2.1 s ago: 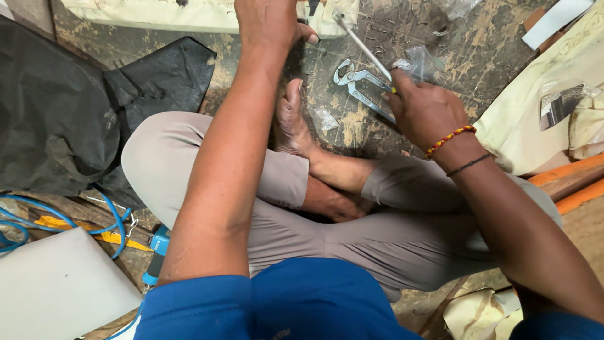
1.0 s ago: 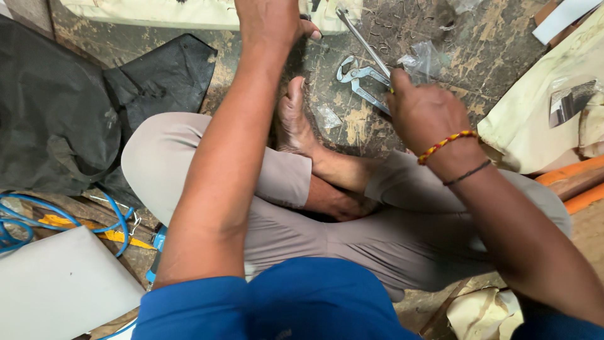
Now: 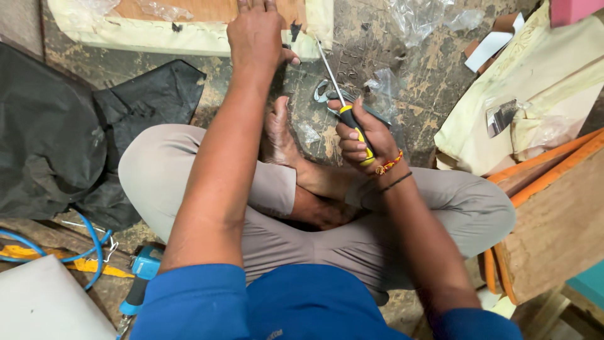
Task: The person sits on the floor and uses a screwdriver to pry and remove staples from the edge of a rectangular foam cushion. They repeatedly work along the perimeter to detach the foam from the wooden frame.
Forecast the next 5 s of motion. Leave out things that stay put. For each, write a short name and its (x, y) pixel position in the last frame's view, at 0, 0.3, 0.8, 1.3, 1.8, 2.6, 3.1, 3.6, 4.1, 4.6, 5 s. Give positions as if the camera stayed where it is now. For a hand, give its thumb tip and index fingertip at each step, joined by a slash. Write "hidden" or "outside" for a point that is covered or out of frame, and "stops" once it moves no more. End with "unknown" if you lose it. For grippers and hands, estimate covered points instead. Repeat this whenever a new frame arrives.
yellow and black screwdriver: (344, 108) (346, 109) (351, 109) (352, 108) (338, 111) (331, 102) (362, 104) (364, 98) (335, 111) (320, 114) (324, 111)
cream cushion with wooden base: (189, 21) (189, 16) outside outside outside outside outside outside (191, 0) outside outside
left hand: (293, 61)/(274, 20) (295, 59)/outside (301, 55)/outside (308, 46)/outside (308, 47)/outside (307, 48)/outside (307, 49)/outside (309, 49)/outside stops
right hand: (362, 99)/(334, 104) (340, 120)/(345, 109) (349, 116)/(357, 101) (350, 116)/(358, 100) (345, 108)/(334, 107) (333, 100)/(317, 103) (357, 112)/(365, 99) (360, 103)/(368, 93) (342, 102)/(332, 110) (329, 107)/(319, 110) (331, 103)/(319, 108)

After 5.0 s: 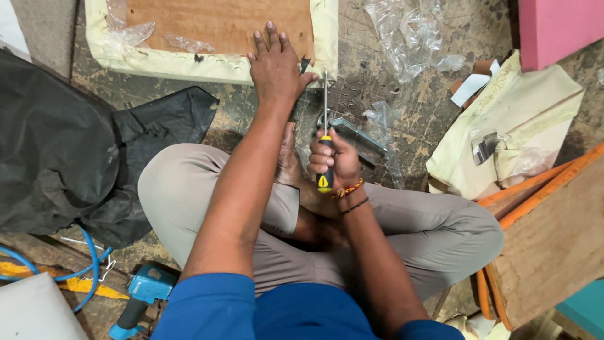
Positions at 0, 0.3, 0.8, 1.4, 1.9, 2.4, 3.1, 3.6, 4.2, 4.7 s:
yellow and black screwdriver: (326, 137) (350, 151) (339, 146) (336, 143) (328, 135) (333, 119) (326, 127) (329, 120) (321, 124) (322, 123)
cream cushion with wooden base: (211, 30) (212, 32) (210, 33) (209, 35) (209, 43) (204, 28) (200, 21) (202, 23) stops
left hand: (315, 79)/(280, 31) (315, 77)/(280, 30) (320, 82)/(279, 30) (328, 89)/(277, 32) (327, 83)/(275, 31) (324, 84)/(270, 27) (298, 77)/(277, 35) (300, 78)/(270, 24) (313, 61)/(272, 25) (313, 62)/(274, 28)
right hand: (332, 130)/(322, 135) (357, 143)/(342, 148) (334, 154)/(342, 133) (330, 152)/(340, 133) (326, 145)/(329, 129) (328, 146)/(334, 120) (325, 140)/(329, 122) (338, 127)/(328, 116) (331, 127)/(316, 124) (333, 125)/(318, 124)

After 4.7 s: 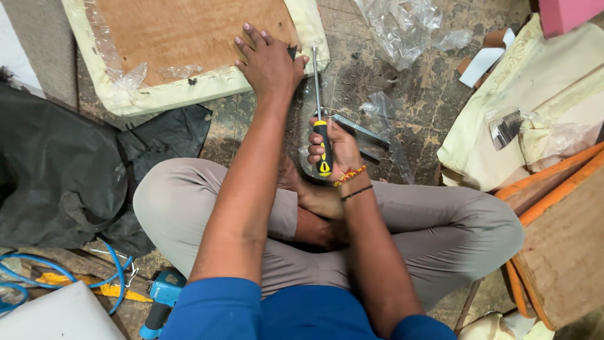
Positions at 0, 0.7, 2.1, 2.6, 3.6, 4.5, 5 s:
yellow and black screwdriver: (320, 121) (331, 115) (328, 117) (319, 118) (359, 118) (353, 93) (342, 99)
cream cushion with wooden base: (193, 38) (197, 36) (198, 37) (198, 32) (188, 7) (185, 8) (183, 4)
left hand: (305, 59)/(262, 31) (307, 59)/(262, 28) (307, 60)/(264, 29) (307, 59)/(263, 28) (318, 52)/(313, 25) (289, 61)/(287, 58) (288, 53)/(282, 57)
right hand: (331, 121)/(316, 122) (342, 113)/(328, 118) (338, 117)/(324, 119) (332, 116)/(315, 120) (353, 125)/(363, 113) (358, 105)/(355, 88) (343, 101)/(340, 93)

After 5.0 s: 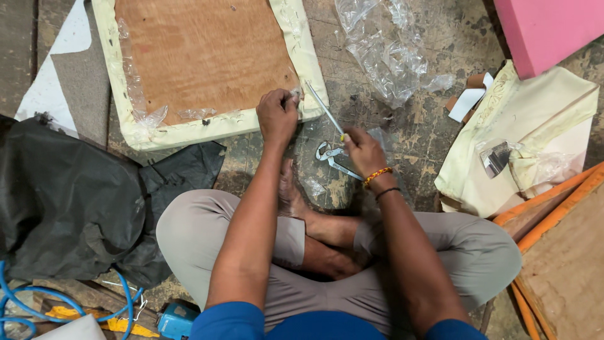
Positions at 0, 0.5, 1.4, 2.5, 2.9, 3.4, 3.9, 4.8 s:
yellow and black screwdriver: (343, 135) (314, 148) (320, 154) (347, 139) (345, 138) (343, 150) (338, 152) (341, 145)
left hand: (294, 96)/(289, 100) (292, 90)/(287, 94) (294, 88)/(291, 92) (326, 131)/(318, 127) (302, 110)/(290, 106) (304, 107)/(291, 102) stops
right hand: (344, 136)/(341, 130) (326, 149)/(309, 147) (327, 154)/(315, 157) (357, 160)/(349, 137) (351, 161)/(347, 140) (341, 164)/(341, 143) (337, 160)/(337, 143) (342, 159)/(342, 142)

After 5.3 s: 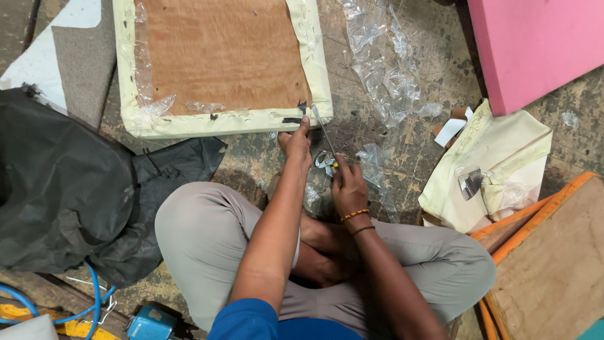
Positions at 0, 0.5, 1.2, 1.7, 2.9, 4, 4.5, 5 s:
yellow and black screwdriver: (335, 161) (324, 162) (356, 161) (369, 169) (370, 175) (339, 198) (381, 226) (354, 222)
cream cushion with wooden base: (221, 57) (222, 58) (220, 47) (210, 37) (219, 35) (214, 68) (216, 56) (215, 62)
left hand: (307, 114)/(298, 113) (307, 114)/(298, 110) (319, 122)/(318, 126) (306, 88)/(305, 93) (306, 104)/(307, 103) (310, 122)/(319, 119) (337, 148)/(331, 151) (301, 129)/(315, 126)
right hand: (335, 171)/(337, 155) (334, 165)/(322, 157) (363, 167)/(357, 157) (364, 177)/(371, 165) (364, 192)/(375, 172) (342, 212)/(344, 192) (386, 244)/(388, 221) (356, 241)/(362, 217)

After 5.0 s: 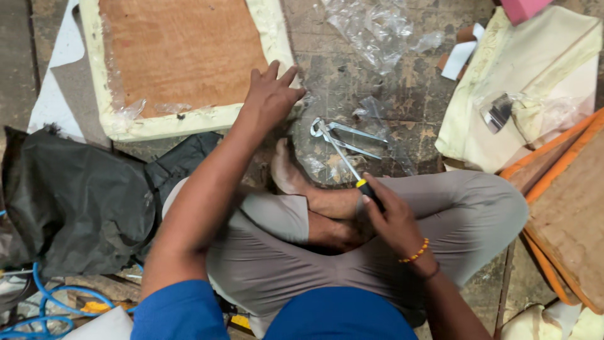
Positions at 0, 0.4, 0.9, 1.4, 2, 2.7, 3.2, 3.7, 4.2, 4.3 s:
yellow and black screwdriver: (361, 181) (333, 158) (336, 154) (317, 167) (313, 163) (331, 157) (328, 148) (330, 146) (319, 149) (320, 149)
cream cushion with wooden base: (187, 57) (189, 67) (192, 76) (194, 87) (191, 80) (191, 61) stops
left hand: (291, 100)/(305, 94) (304, 79)/(305, 85) (309, 83)/(307, 87) (312, 84)/(311, 86) (306, 78)/(311, 82) (293, 83)/(292, 82) (296, 73)/(295, 69) (298, 74)/(296, 70) stops
right hand: (366, 199)/(367, 174) (337, 174)/(339, 154) (342, 168)/(342, 150) (319, 178)/(323, 161) (319, 167)/(313, 156) (333, 167)/(332, 151) (328, 159)/(331, 140) (334, 153)/(336, 145) (329, 153)/(315, 158) (327, 150)/(317, 158)

